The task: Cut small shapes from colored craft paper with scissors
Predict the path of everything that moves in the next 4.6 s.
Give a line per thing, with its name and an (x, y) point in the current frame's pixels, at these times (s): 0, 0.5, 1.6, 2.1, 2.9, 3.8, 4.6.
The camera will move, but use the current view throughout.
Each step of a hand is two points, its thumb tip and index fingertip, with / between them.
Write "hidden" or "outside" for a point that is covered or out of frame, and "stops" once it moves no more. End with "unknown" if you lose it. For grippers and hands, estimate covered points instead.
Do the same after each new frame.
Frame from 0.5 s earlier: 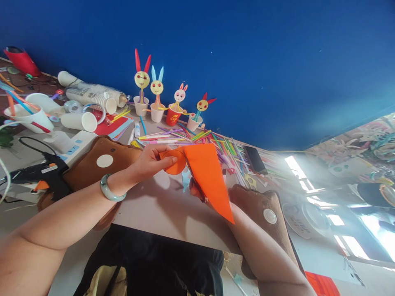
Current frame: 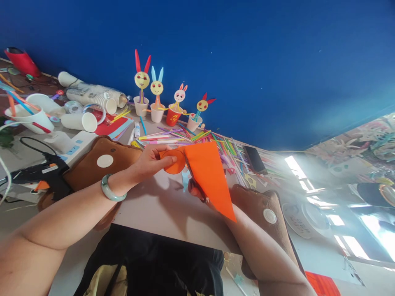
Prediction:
orange paper sheet: (209, 173) (209, 167) (177, 159) (185, 165) (186, 168) (185, 171) (189, 169)
left hand: (178, 158)/(174, 162) (181, 159)/(177, 164) (173, 152)/(169, 152) (177, 158)/(175, 159) (178, 165)/(177, 166) (179, 165)/(176, 168) (177, 165)/(175, 165)

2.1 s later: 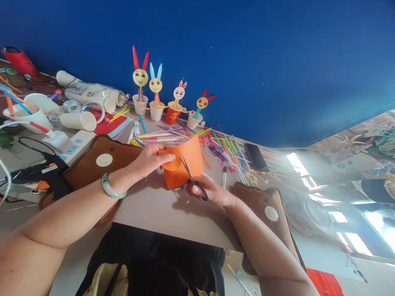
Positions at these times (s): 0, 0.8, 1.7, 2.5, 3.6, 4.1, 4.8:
orange paper sheet: (185, 163) (186, 166) (185, 169) (189, 168) stops
left hand: (177, 156)/(175, 157) (178, 163)/(176, 164) (179, 164)/(176, 167) (177, 163)/(175, 163) (176, 161)/(173, 161) stops

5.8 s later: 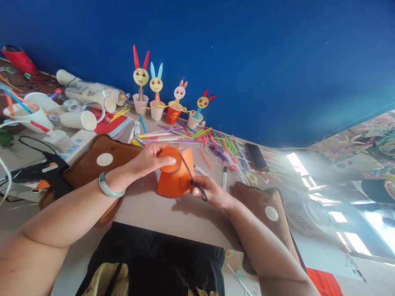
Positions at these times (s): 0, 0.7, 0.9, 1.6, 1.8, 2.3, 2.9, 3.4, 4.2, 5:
orange paper sheet: (177, 176) (178, 174) (179, 174) (179, 172) (183, 174) (185, 182) (157, 230) hidden hidden hidden
orange paper circle: hidden hidden hidden hidden (167, 155) (166, 150) (171, 152) (170, 152) (170, 152) (181, 172)
black-handled scissors: (192, 178) (191, 178) (192, 178) (191, 177) (191, 175) (192, 168) (204, 165) (172, 206) (180, 178) (201, 169)
white pen: (201, 172) (201, 172) (201, 172) (201, 172) (201, 172) (201, 172) (201, 172) (169, 189) hidden hidden
left hand: (176, 161)/(172, 162) (173, 159)/(169, 161) (174, 159)/(168, 160) (173, 157)/(169, 159) (173, 157)/(169, 158) (173, 152)/(167, 156) (176, 158)/(176, 154) (174, 157)/(173, 151) (174, 158)/(174, 153) (182, 176)/(182, 172)
right hand: (191, 191)/(199, 191) (190, 190)/(198, 192) (190, 190)/(199, 191) (188, 189)/(199, 190) (188, 186)/(200, 189) (194, 174)/(201, 177) (192, 170)/(201, 175) (181, 204)/(185, 203) (186, 184)/(191, 182) (188, 175)/(199, 177)

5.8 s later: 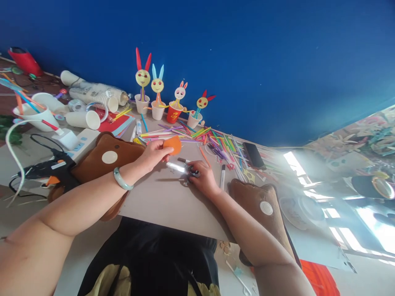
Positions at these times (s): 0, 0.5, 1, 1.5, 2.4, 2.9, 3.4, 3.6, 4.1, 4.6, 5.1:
orange paper circle: (172, 146) (176, 150) (176, 152) (178, 155) stops
black-handled scissors: (184, 169) (199, 165) (192, 170) stops
left hand: (175, 149)/(171, 151) (177, 150)/(178, 153) (178, 151)/(179, 154) (180, 155)/(178, 159) stops
right hand: (188, 174)/(192, 175) (188, 168)/(194, 172) (185, 177)/(188, 181) (187, 177)/(186, 182) (186, 178)/(187, 183) stops

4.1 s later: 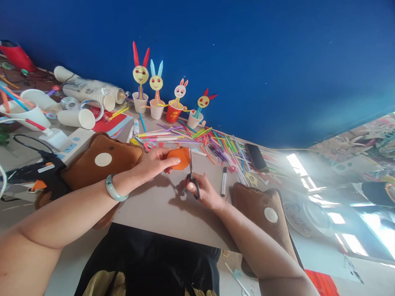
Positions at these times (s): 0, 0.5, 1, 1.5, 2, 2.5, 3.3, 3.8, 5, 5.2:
left hand: (180, 159)/(179, 163) (181, 159)/(179, 163) (180, 159)/(178, 164) (180, 158)/(178, 162) (180, 157)/(179, 161) (180, 157)/(177, 162) (179, 157)/(175, 161) (178, 155)/(175, 160) (176, 153)/(172, 158) (175, 152)/(171, 158)

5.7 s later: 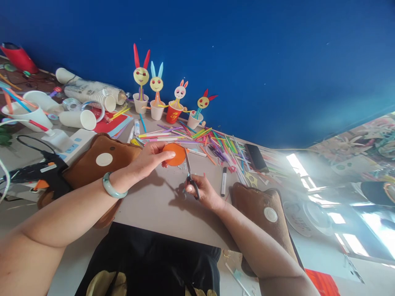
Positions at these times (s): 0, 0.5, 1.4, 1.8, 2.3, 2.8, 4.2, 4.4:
right hand: (185, 187)/(190, 190) (186, 187)/(191, 190) (185, 188)/(191, 190) (184, 188)/(191, 190) (183, 187)/(191, 191) (188, 177)/(191, 186) (185, 179)/(189, 185) (184, 180)/(188, 186)

